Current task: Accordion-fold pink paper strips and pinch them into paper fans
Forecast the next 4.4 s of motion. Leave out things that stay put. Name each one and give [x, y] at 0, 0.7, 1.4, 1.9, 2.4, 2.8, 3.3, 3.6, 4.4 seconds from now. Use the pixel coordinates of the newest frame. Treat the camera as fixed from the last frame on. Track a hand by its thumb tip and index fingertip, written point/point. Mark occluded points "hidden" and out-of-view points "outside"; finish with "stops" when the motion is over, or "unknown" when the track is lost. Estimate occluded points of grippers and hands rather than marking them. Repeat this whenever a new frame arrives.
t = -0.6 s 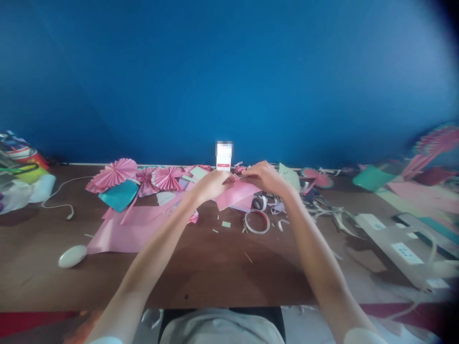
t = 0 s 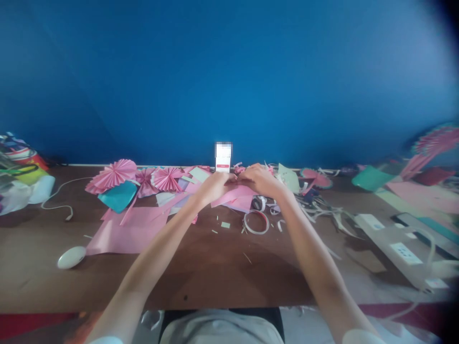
left hand: [237, 185]/[240, 185] [237, 181]/[239, 183] [235, 178]/[237, 183] [235, 181]/[237, 183] [239, 179]/[240, 179] [237, 180]/[235, 183] [236, 180]/[236, 185] [236, 179]/[238, 182] [224, 184]/[240, 179]

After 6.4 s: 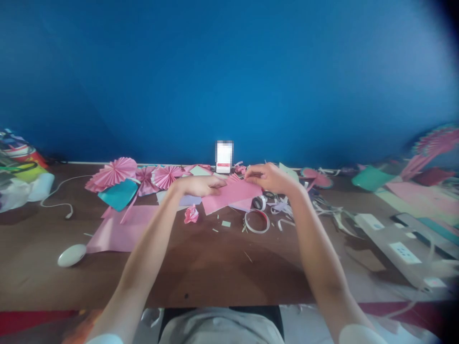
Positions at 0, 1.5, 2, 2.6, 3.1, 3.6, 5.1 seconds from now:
pink paper strip: [231, 194] [234, 191] [241, 190] [236, 189] stops
left hand: [220, 192]/[227, 189] [233, 191]/[238, 188] [239, 189]/[246, 181] [237, 187]/[237, 189] [221, 195]/[229, 187] [217, 192]/[224, 188] [231, 190]/[237, 182]
right hand: [248, 178]/[247, 181] [254, 173]/[246, 172] [258, 172]/[253, 175] [241, 180]/[240, 186] [251, 176]/[247, 180] [256, 174]/[254, 177] [252, 171]/[246, 172]

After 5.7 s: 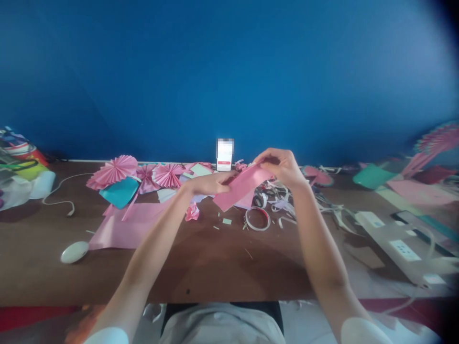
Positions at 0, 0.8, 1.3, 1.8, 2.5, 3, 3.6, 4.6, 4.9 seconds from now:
pink paper strip: [242, 186] [247, 172] [240, 186] [242, 188] [240, 187] [242, 187] stops
left hand: [235, 189]/[245, 176] [242, 177]/[243, 165] [243, 186]/[244, 173] unknown
right hand: [261, 164]/[256, 164] [260, 161]/[252, 160] [255, 162]/[251, 161] [254, 164]/[248, 158] [248, 167]/[244, 160] [248, 167]/[245, 156] [248, 164]/[251, 158] [244, 162]/[240, 162] [243, 162]/[242, 158]

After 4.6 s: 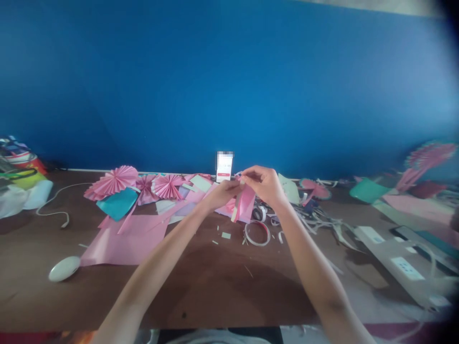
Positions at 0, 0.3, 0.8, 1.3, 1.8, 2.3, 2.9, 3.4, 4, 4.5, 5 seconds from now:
pink paper strip: [244, 200] [243, 199] [250, 200] [251, 200] [251, 201] [247, 200] [246, 200] [242, 195] [246, 197] [248, 192] [251, 187]
left hand: [246, 185]/[244, 194] [244, 183]/[247, 189] [246, 185]/[246, 193] [241, 183]/[244, 170] [241, 182]/[246, 168] [241, 182]/[240, 167] [242, 187]/[240, 170] [243, 185]/[241, 177] [245, 186]/[246, 189] [247, 185]/[247, 191] [247, 185]/[253, 184]
right hand: [243, 176]/[240, 175] [243, 176]/[241, 172] [245, 173]/[243, 175] [245, 171]/[242, 175] [244, 170]/[242, 174] [240, 173]/[242, 165] [237, 180]/[240, 164] [239, 178]/[244, 165] [246, 174]/[246, 171] [254, 168]/[255, 167] [260, 164]/[262, 164]

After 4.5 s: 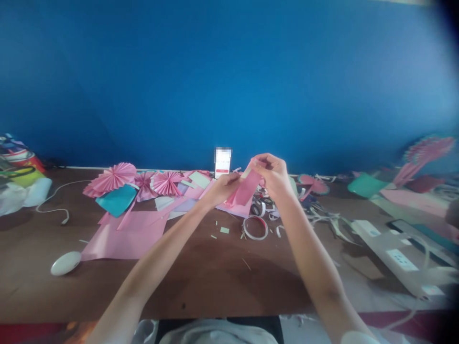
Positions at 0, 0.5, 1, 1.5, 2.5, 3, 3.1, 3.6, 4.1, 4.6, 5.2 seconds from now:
pink paper strip: [246, 186] [249, 181] [249, 178] [244, 182] [245, 184] [245, 184] [245, 184] [246, 184] [249, 182] [247, 176] [249, 178]
left hand: [245, 179]/[245, 186] [245, 180]/[251, 179] [243, 192]/[245, 181] [242, 174]/[249, 175] [245, 179]/[249, 179] [241, 175]/[249, 177] [242, 176]/[249, 178] [244, 178]/[243, 185] unknown
right hand: [251, 162]/[252, 161] [257, 158]/[260, 158] [258, 157]/[261, 156] [251, 160]/[252, 159] [249, 160]/[250, 160] [252, 159]/[253, 159] [252, 159]/[253, 158] [251, 160]/[253, 156] [253, 159]/[254, 156] stops

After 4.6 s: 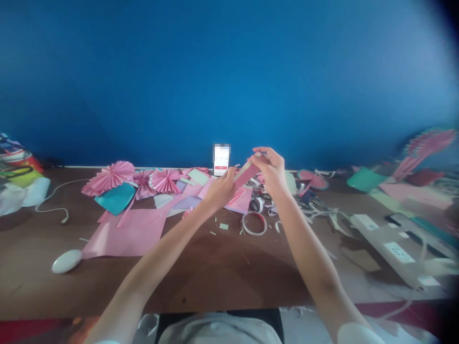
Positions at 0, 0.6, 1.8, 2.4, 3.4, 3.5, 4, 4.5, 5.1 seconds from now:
pink paper strip: [246, 173] [248, 175] [239, 178] [227, 188] [232, 183] [232, 183] [233, 179] stops
left hand: [233, 184]/[237, 172] [240, 184]/[241, 182] [237, 178]/[234, 177] [237, 180]/[234, 185] stops
right hand: [252, 156]/[254, 151] [253, 157]/[255, 153] [240, 166]/[242, 166] [239, 173]/[240, 172] [244, 169]/[240, 170] [242, 173]/[238, 174] [241, 175]/[239, 179] [236, 181]/[232, 180] [236, 180]/[232, 181]

